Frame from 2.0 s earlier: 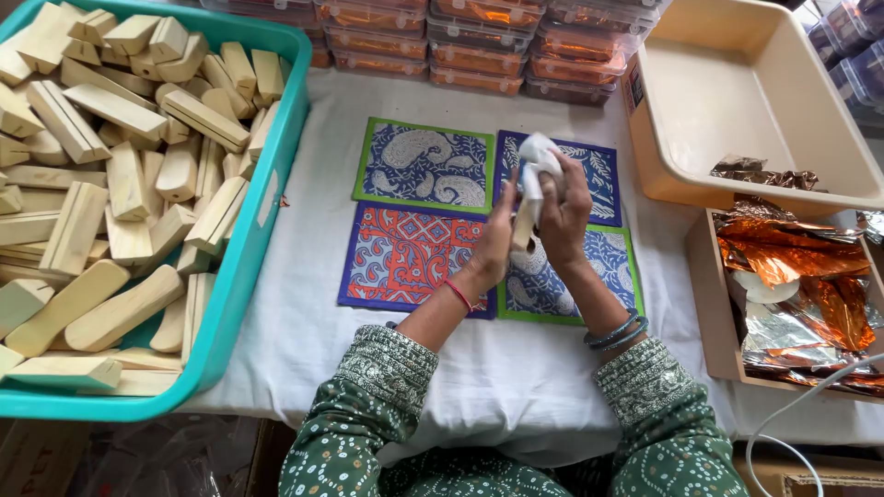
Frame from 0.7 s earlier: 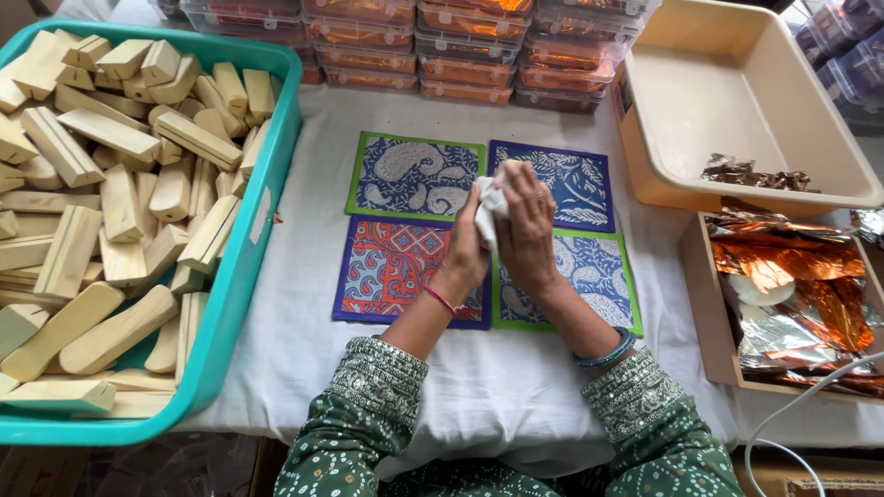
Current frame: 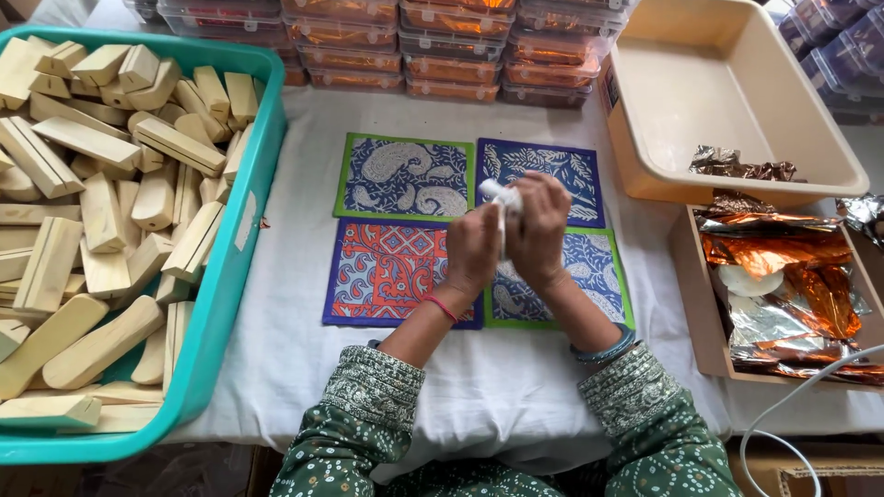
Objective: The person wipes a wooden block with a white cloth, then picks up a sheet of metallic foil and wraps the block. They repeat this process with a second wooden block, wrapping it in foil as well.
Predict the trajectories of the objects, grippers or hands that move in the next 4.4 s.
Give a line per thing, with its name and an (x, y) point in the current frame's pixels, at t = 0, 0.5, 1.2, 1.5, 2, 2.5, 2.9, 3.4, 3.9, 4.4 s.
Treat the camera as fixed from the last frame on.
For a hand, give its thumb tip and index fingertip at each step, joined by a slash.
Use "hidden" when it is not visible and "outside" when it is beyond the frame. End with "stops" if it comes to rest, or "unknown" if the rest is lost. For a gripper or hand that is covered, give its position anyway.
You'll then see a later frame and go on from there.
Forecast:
white cloth: (501, 197) (497, 205) (457, 234) (511, 211) (496, 239) (505, 253) (518, 216) (501, 208) (467, 234) (478, 235)
pale wooden block: (501, 228) (484, 215) (463, 199) (498, 236) (489, 198) (485, 202) (470, 194) (493, 195) (480, 192) (489, 179)
left hand: (487, 204)/(499, 224) (486, 198)/(483, 185) (426, 185)/(470, 193) (484, 194)/(514, 219) (475, 195)/(492, 192) (459, 176)/(461, 156) (458, 172)/(456, 169) (473, 189)/(499, 178) (428, 181)/(487, 181) (446, 193)/(495, 198)
right hand: (512, 205)/(512, 196) (504, 208)/(505, 202) (468, 245)/(453, 222) (524, 196)/(517, 184) (508, 208)/(496, 214) (512, 194)/(486, 216) (536, 188)/(525, 199) (499, 204)/(504, 167) (466, 245)/(458, 214) (478, 233)/(471, 216)

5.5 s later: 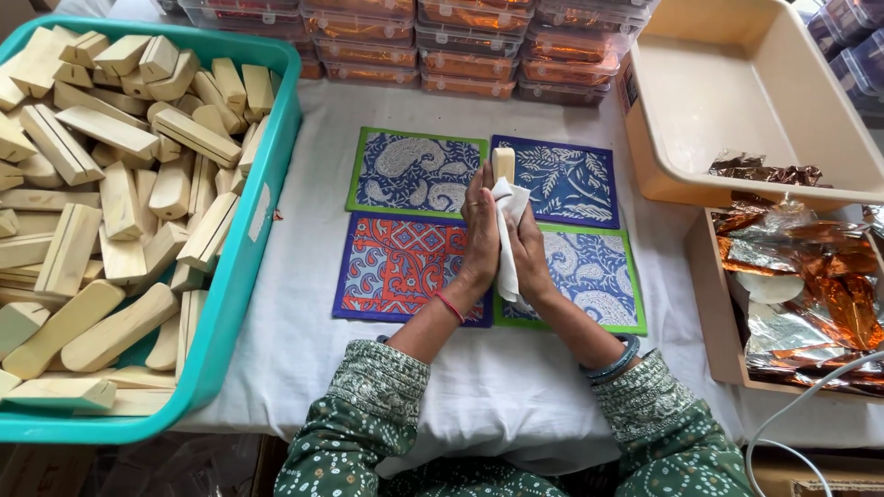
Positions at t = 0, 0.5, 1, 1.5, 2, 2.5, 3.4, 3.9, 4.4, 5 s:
white cloth: (508, 228) (513, 230) (481, 231) (481, 239) (530, 198) (523, 205) (508, 205) (480, 241) (514, 214) (504, 226)
pale wooden block: (503, 179) (493, 192) (490, 189) (484, 193) hidden hidden (485, 193) (437, 158) (383, 214) (384, 224)
pale wooden block: (17, 326) (17, 326) (17, 326) (17, 326) (17, 326) (17, 326) (17, 326) (17, 326) (17, 326) (33, 306)
left hand: (485, 192)/(484, 164) (478, 172)/(492, 161) (468, 174)/(497, 172) (448, 173)/(489, 161) (526, 212)/(502, 161) (502, 190)/(523, 196) (488, 182)/(489, 178) (454, 154)/(424, 143) (396, 213)/(366, 188) (80, 313)/(10, 295)
right hand: (506, 214)/(504, 190) (523, 199)/(496, 207) (488, 226)/(484, 197) (492, 225)/(492, 195) (536, 190)/(538, 173) (541, 192)/(533, 181) (499, 214)/(499, 184) (477, 240)/(469, 223) (513, 200)/(515, 203) (504, 209)/(505, 216)

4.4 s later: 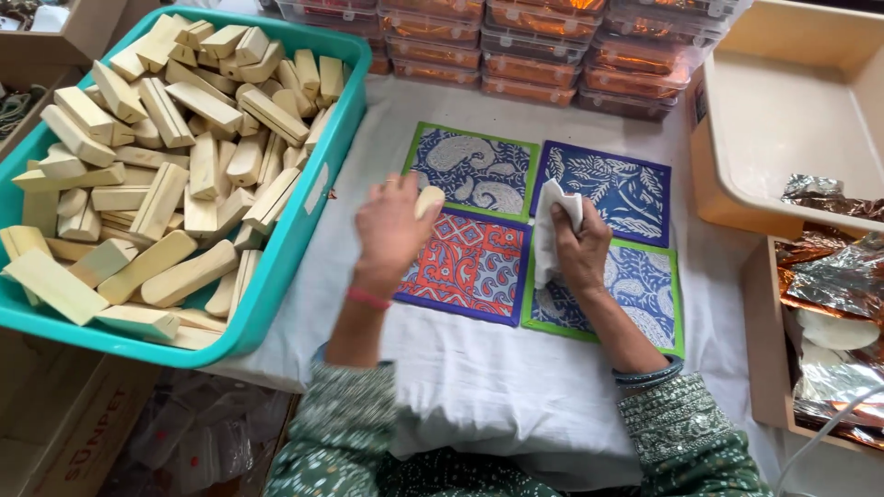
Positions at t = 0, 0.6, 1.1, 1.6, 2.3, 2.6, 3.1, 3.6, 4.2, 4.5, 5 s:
white cloth: (555, 218) (543, 229) (545, 228) (544, 228) (531, 234) (529, 232) (547, 230) (538, 203) (513, 207) (538, 200) (558, 219)
pale wooden block: (99, 262) (125, 249) (81, 223) (432, 225) (106, 239) stops
pale wooden block: (138, 323) (138, 323) (138, 323) (138, 323) (162, 310) (220, 271) (349, 184) (513, 207) (533, 195) (521, 203) (520, 205)
left hand: (438, 205)/(413, 179) (163, 262)/(113, 240) (110, 233)/(67, 241) (415, 175)/(438, 160) (224, 309)/(182, 263) (159, 290)/(131, 285) (347, 215)/(331, 166) (520, 227)/(507, 179) (505, 224)/(518, 201) (499, 210)/(514, 188) (513, 236)/(499, 180)
right hand: (555, 204)/(558, 207) (545, 212)/(546, 219) (547, 212)/(547, 208) (560, 201)/(566, 179) (538, 214)/(540, 212) (534, 215)/(536, 217) (565, 204)/(560, 196) (555, 205)/(549, 181) (531, 221)/(525, 192) (544, 215)/(546, 186) (519, 239)/(517, 216)

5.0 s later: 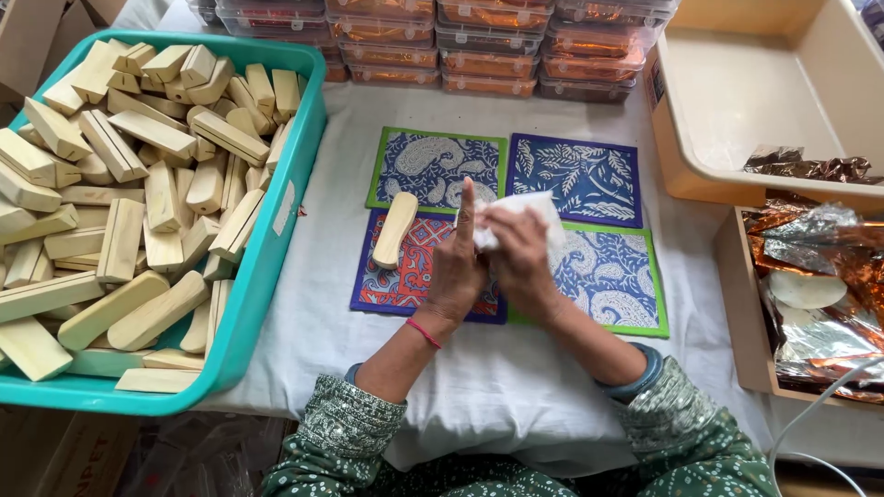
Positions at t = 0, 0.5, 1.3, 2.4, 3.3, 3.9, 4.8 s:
white cloth: (525, 221) (518, 223) (452, 249) (518, 216) (457, 257) (516, 245) (513, 229)
pale wooden block: (486, 211) (486, 214) (458, 222) (488, 231) (447, 212) (467, 215) (482, 223)
left hand: (484, 241)/(461, 188) (487, 227)/(436, 181) (433, 212)/(473, 216) (476, 219)/(497, 234) (429, 205)/(455, 202) (463, 221)/(450, 191) (477, 225)/(484, 206)
right hand: (488, 246)/(483, 222) (514, 224)/(512, 215) (463, 276)/(446, 249) (530, 212)/(521, 195) (474, 275)/(452, 246) (514, 228)/(515, 209) (519, 215)/(516, 186)

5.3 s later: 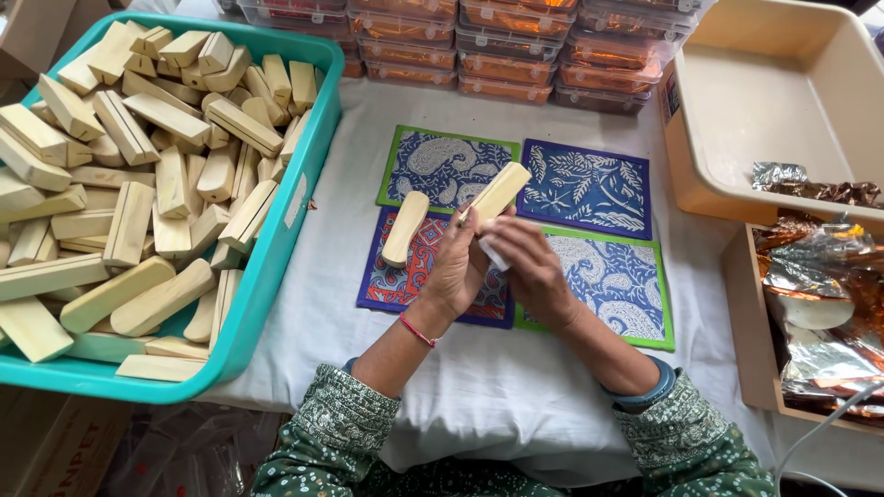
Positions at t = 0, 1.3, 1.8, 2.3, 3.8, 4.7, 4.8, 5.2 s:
white cloth: (493, 251) (487, 246) (537, 225) (523, 228) (512, 192) (528, 214) (536, 208) (501, 231)
pale wooden block: (495, 196) (505, 224) (509, 239) (503, 200) (504, 238) (528, 280) (529, 278) (475, 221)
left hand: (472, 211)/(489, 196) (466, 221)/(508, 231) (500, 224)/(515, 215) (496, 181)/(512, 188) (494, 183)/(505, 177) (501, 203)/(528, 214) (504, 199)/(531, 211) (445, 167)/(463, 169)
right hand: (501, 253)/(491, 230) (484, 267)/(477, 240) (539, 220)/(535, 209) (532, 230)/(525, 210) (514, 213)/(512, 197) (515, 216)/(536, 226) (524, 210)/(540, 220) (485, 249)/(503, 235)

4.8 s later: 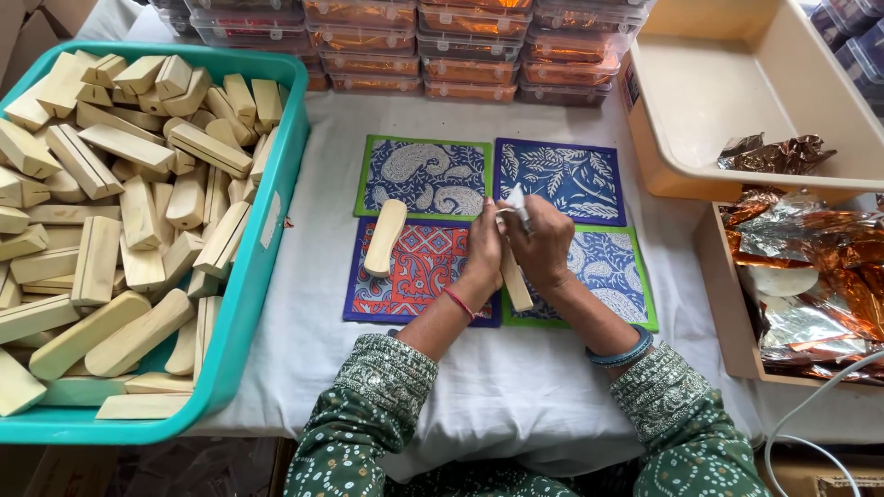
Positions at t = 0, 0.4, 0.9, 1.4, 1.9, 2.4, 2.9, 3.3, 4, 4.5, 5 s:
white cloth: (515, 204) (483, 229) (576, 172) (481, 226) (562, 185) (522, 192) (538, 186) (483, 216) (530, 209) (561, 197) (574, 192)
pale wooden block: (514, 273) (456, 222) (544, 222) (482, 182) (527, 210) (505, 217) (515, 222) (476, 190) (512, 185) (517, 192) (525, 209)
left hand: (483, 199)/(510, 209) (423, 171)/(441, 172) (529, 209)/(541, 239) (457, 178)/(494, 186) (514, 201)/(529, 224) (489, 193)/(511, 225) (501, 195)/(527, 222) (458, 186)/(482, 183) (479, 184)/(503, 161) (464, 167)/(473, 179) (495, 201)/(509, 198)
right hand: (503, 207)/(520, 216) (469, 248)/(486, 232) (570, 178)/(574, 176) (494, 253)/(479, 234) (572, 192)/(558, 175) (528, 205)/(527, 197) (546, 195)/(539, 186) (494, 243)/(482, 216) (502, 221)/(526, 174) (543, 210)/(536, 186) (558, 201)/(554, 187)

